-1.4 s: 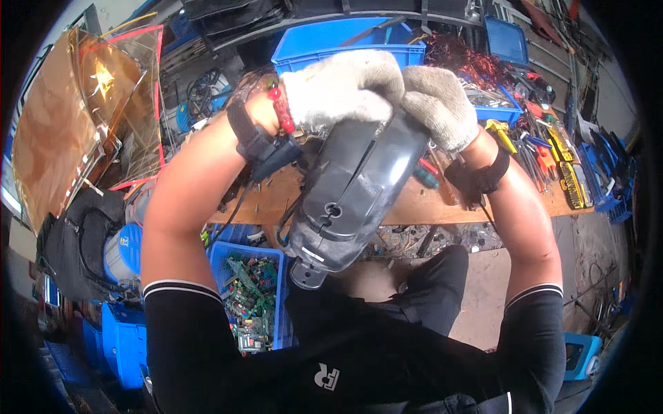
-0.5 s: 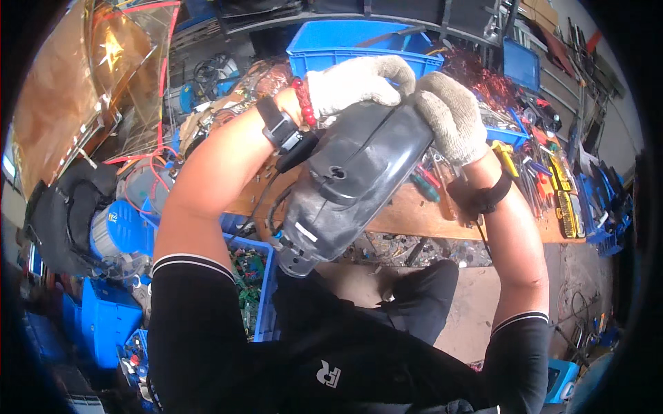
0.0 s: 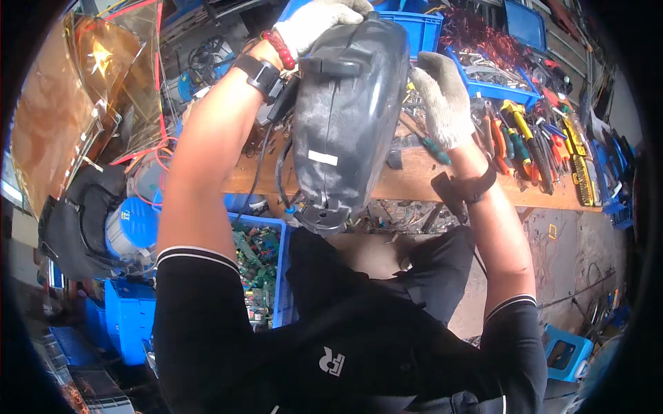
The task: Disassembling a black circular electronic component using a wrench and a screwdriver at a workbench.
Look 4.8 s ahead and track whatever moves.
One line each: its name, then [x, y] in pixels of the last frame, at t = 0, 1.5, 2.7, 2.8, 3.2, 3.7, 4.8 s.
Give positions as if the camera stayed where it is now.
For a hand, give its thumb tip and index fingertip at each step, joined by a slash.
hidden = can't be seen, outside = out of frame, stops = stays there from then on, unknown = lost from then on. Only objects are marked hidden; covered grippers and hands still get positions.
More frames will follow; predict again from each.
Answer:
black round plastic housing with hose: [326, 124] [329, 111] [323, 102] [324, 102] [316, 101] [314, 102] hidden
black round housing cover: [371, 124] [369, 106] [357, 96] [357, 96] [350, 96] [349, 96] hidden
long screwdriver with brown handle: hidden [483, 140] [452, 118] [453, 118] [471, 134] [473, 145] [483, 207]
left hand: [348, 23]/[361, 18] [303, 11]/[332, 11] [291, 13]/[312, 13] [291, 14]/[312, 13] [281, 17]/[302, 15] [284, 17]/[304, 17] unknown
right hand: [413, 74]/[419, 61] [409, 49]/[400, 17] [460, 153]/[460, 154] [459, 156]/[459, 157] [484, 165]/[489, 164] [481, 188]/[488, 190] [496, 258]/[491, 258]

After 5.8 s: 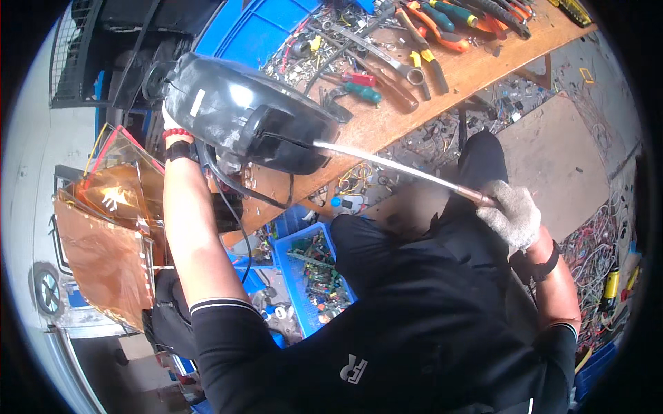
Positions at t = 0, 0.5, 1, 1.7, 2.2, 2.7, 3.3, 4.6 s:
black round plastic housing with hose: hidden hidden hidden [257, 139] [273, 100] [264, 126] [264, 126] [296, 127]
black round housing cover: hidden hidden hidden [266, 108] [256, 54] [270, 93] [269, 92] [303, 88]
long screwdriver with brown handle: [414, 173] [403, 190] [407, 162] [419, 193] [416, 154] [430, 180] [417, 166] [487, 182]
right hand: [480, 213]/[483, 197] [469, 236]/[467, 228] [464, 202]/[480, 193] [480, 240]/[487, 229] [448, 222]/[453, 228] [505, 236]/[497, 245] [466, 220]/[478, 204] [528, 211]/[537, 192]

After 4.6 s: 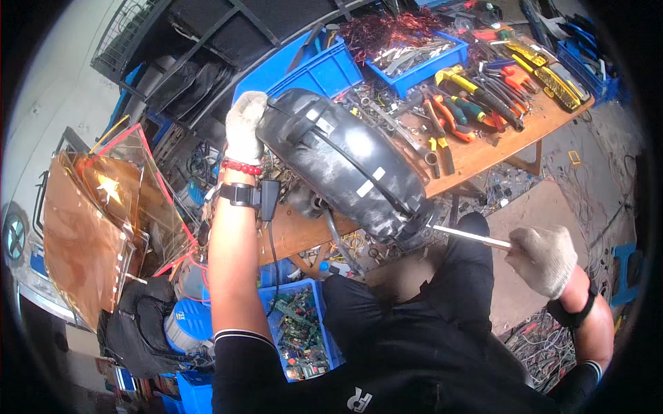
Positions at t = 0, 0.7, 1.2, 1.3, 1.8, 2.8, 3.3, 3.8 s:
black round plastic housing with hose: [331, 178] [322, 168] [319, 167] [321, 165] [323, 162] [333, 148] [324, 148] [320, 162]
black round housing cover: [359, 145] [352, 136] [347, 139] [348, 137] [349, 135] [406, 110] stops
long screwdriver with brown handle: [480, 239] [491, 239] [477, 220] [475, 210] [469, 225] [452, 176] [501, 91] [489, 65]
left hand: [261, 102]/[265, 99] [252, 96]/[256, 93] [248, 96]/[252, 92] [250, 96]/[254, 93] [253, 95]/[256, 91] [257, 91]/[267, 80] [244, 101]/[259, 100] [233, 114]/[244, 117]
right hand: [512, 260]/[518, 244] [555, 279]/[557, 257] [547, 270]/[551, 247] [542, 266]/[547, 244] [535, 295]/[538, 277] [501, 261]/[503, 245] [511, 114]/[517, 110] [473, 64]/[488, 65]

